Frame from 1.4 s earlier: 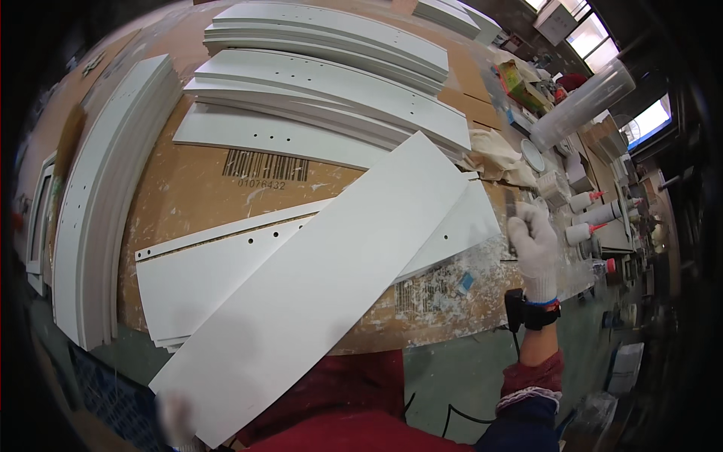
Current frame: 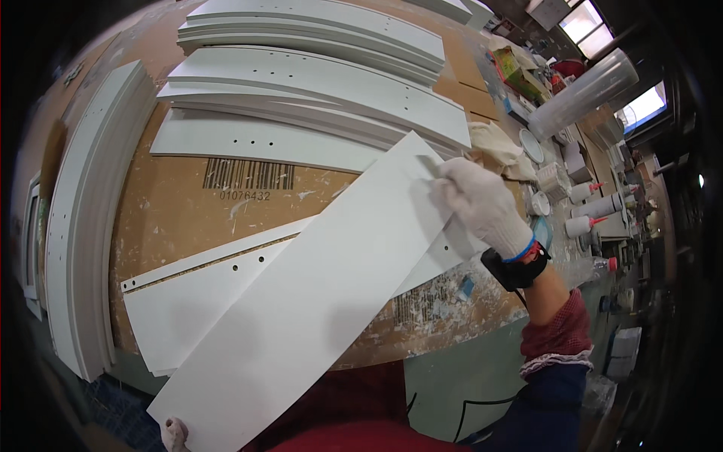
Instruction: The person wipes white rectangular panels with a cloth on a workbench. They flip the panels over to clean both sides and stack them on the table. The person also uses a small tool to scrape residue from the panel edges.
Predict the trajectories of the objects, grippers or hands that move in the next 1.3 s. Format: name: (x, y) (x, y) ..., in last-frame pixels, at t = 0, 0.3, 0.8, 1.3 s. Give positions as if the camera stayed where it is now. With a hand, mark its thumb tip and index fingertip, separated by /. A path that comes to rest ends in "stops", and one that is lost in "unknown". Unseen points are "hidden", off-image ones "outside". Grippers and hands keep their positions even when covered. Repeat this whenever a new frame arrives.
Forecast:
small metal scraper: (430, 167) (465, 152) (445, 190) (478, 164)
right hand: (442, 185)/(447, 180) (467, 161)/(470, 161) (455, 212)/(456, 205) (481, 183)/(482, 180)

